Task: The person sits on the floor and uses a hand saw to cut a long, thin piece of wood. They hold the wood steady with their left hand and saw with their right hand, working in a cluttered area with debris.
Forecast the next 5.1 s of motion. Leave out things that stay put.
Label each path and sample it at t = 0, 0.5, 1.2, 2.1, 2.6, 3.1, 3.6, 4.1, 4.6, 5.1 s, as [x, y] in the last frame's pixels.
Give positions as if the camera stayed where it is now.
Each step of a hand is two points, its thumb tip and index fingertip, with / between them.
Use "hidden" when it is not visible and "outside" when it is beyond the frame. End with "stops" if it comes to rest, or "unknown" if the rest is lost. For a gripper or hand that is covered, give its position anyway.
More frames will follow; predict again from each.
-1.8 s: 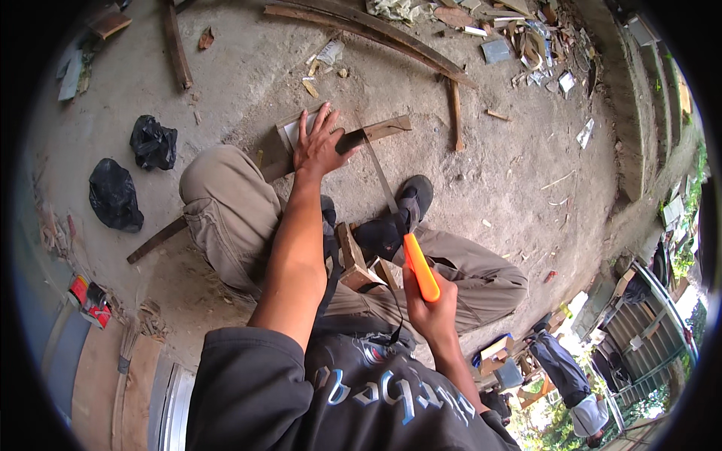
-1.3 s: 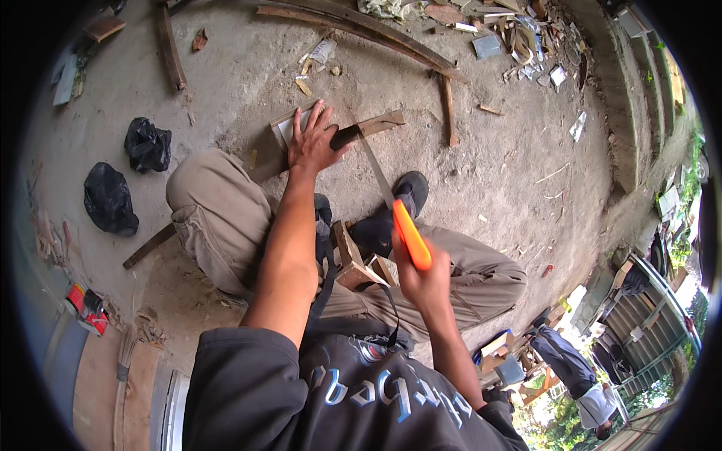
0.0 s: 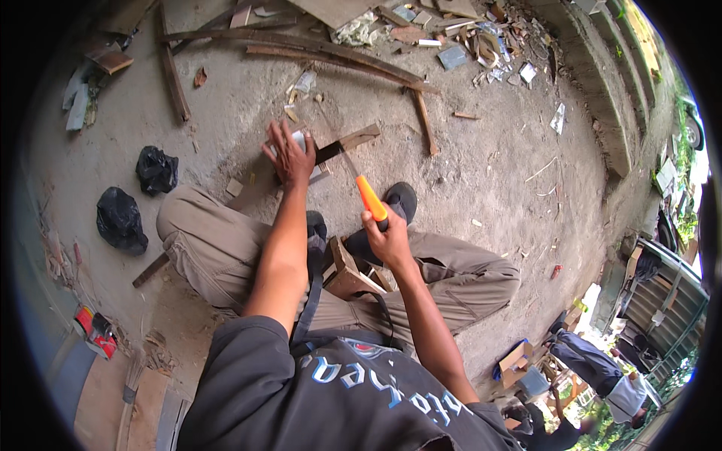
hand saw with orange handle: [358, 175] [356, 179] [378, 202] [370, 192] [389, 223] [364, 194] [382, 222] [377, 219] [368, 201] [366, 184]
right hand: [362, 216]/[368, 219] [364, 215]/[370, 227] [391, 243]/[397, 252] [385, 234]/[389, 240] [401, 262]/[407, 273] [378, 245]/[382, 248] [389, 262]/[392, 267] [387, 267]/[392, 268] [382, 247]/[384, 250] [380, 225]/[387, 236]

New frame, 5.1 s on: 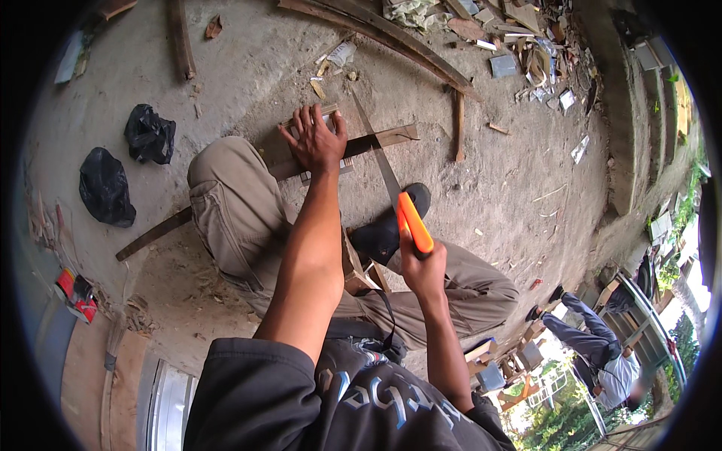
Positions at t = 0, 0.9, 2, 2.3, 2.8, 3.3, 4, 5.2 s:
hand saw with orange handle: [398, 195] [402, 204] [392, 198] [393, 191] [400, 189] [391, 195] [403, 211] [405, 228]
right hand: [406, 243]/[408, 253] [408, 252]/[410, 263] [399, 243]/[403, 251] [400, 242]/[402, 244] [402, 240]/[404, 241] [386, 261]/[391, 252] [404, 255]/[404, 256] [403, 269]/[410, 279]

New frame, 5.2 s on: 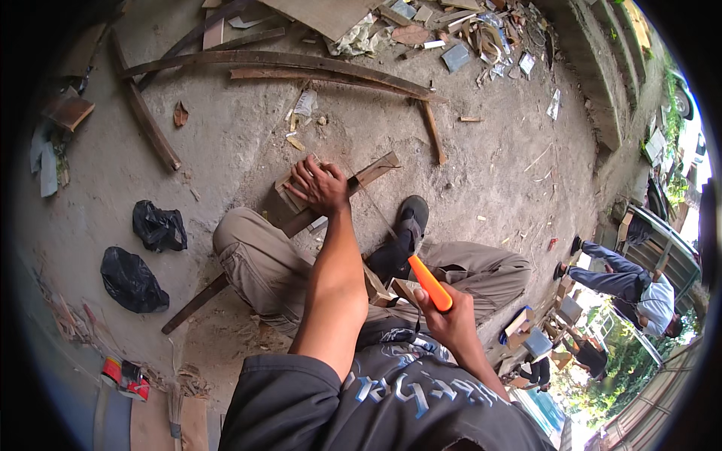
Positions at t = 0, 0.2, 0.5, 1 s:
hand saw with orange handle: [408, 254] [397, 229] [390, 223] [395, 222]
right hand: [415, 290]/[425, 294] [406, 265]/[414, 270] [398, 257]/[412, 267] [406, 252]/[414, 263]

